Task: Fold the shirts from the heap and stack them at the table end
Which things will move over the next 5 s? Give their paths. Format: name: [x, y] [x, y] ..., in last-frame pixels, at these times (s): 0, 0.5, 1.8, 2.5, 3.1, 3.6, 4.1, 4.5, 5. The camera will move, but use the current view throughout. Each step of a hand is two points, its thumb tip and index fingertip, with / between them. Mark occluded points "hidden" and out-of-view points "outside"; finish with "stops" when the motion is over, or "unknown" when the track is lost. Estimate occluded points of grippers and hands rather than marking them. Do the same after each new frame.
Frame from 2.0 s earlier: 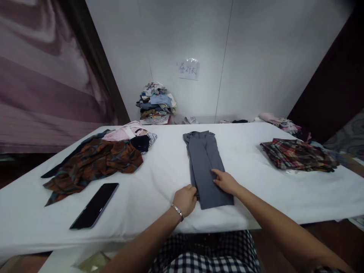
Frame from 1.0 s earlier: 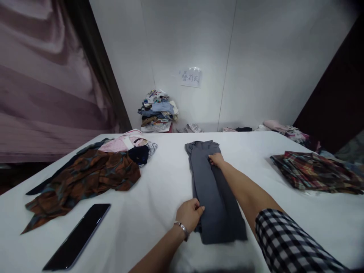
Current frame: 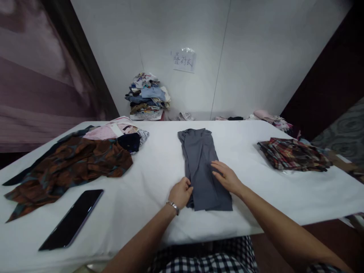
gray shirt: [202, 167] [204, 167] [200, 162] [202, 175] [202, 180] [201, 164] stops
left hand: [189, 189]/[189, 186] [189, 189]/[198, 186] unknown
right hand: [215, 174]/[210, 168] [228, 189]/[217, 183] [221, 181]/[217, 170] [223, 200]/[213, 199] [220, 210]/[207, 202] [212, 155]/[212, 151] [216, 171]/[217, 161] [214, 162]/[224, 153] [214, 162]/[223, 153]

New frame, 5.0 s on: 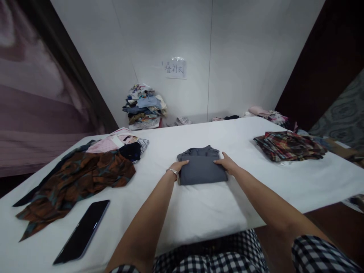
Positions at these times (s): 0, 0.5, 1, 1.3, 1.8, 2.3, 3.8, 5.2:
gray shirt: [201, 166] [197, 130] [202, 178] [202, 179] [203, 183] [204, 184] [202, 189] [197, 196]
left hand: [190, 161]/[189, 163] [186, 143]/[184, 139] [187, 195]/[188, 183] [187, 177]/[184, 174] [188, 179]/[179, 169] [189, 179]/[182, 174] [197, 186]/[195, 173] [188, 190]/[186, 187]
right hand: [213, 161]/[222, 152] [216, 139]/[224, 123] [223, 189]/[224, 166] [220, 173]/[225, 162] [219, 176]/[226, 161] [220, 178]/[224, 164] [211, 191]/[206, 177] [209, 182]/[200, 187]

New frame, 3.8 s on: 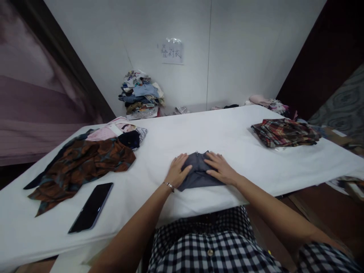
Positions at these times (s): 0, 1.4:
gray shirt: [198, 171] [193, 178]
left hand: [193, 169]/[192, 158] [184, 172]/[182, 170]
right hand: [206, 173]/[202, 161] [204, 165]/[196, 170]

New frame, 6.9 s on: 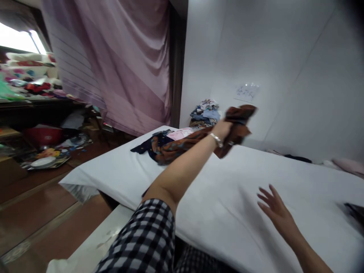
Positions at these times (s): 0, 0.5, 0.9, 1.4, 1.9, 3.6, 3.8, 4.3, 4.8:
brown and teal patterned shirt: hidden [237, 186] [245, 189] [240, 185] [225, 186] [252, 181] [252, 181] [255, 183] [257, 186]

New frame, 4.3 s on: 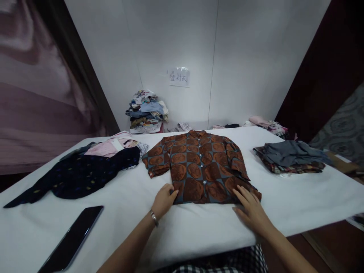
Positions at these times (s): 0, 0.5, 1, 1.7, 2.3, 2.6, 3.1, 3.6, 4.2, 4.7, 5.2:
brown and teal patterned shirt: [199, 167] [198, 172] [199, 181] [200, 186] [200, 186] [191, 182] [184, 180] [187, 188] [184, 175] [187, 178] [191, 169]
left hand: [178, 190]/[174, 194] [161, 185]/[163, 185] [162, 200]/[160, 196] [200, 151]/[207, 155] [206, 118]/[208, 116] [191, 98]/[187, 91] [177, 108]/[174, 99] [227, 174]/[231, 161] [188, 205]/[191, 193] [174, 206]/[179, 204] [163, 180]/[166, 182]
right hand: [237, 206]/[232, 190] [251, 196]/[238, 188] [246, 170]/[251, 166] [207, 166]/[199, 158] [243, 189]/[240, 188] [195, 193]/[191, 184] [201, 190]/[200, 177] [215, 176]/[212, 172] [214, 164]/[218, 159] [204, 149]/[210, 146] [228, 163]/[225, 161]

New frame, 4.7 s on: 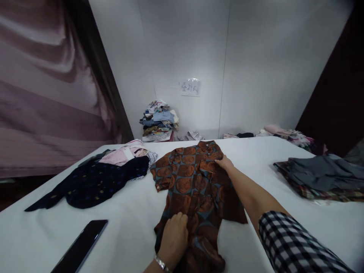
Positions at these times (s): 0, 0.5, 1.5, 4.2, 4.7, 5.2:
brown and teal patterned shirt: [196, 193] [201, 183] [217, 178] [219, 207] [213, 189] [206, 185]
left hand: [181, 229]/[187, 227] [171, 195]/[174, 197] [173, 180]/[178, 179] outside [170, 190]/[169, 189] [165, 206]/[158, 199]
right hand: [216, 161]/[222, 157] [244, 179]/[240, 176] [271, 169]/[271, 169] unknown

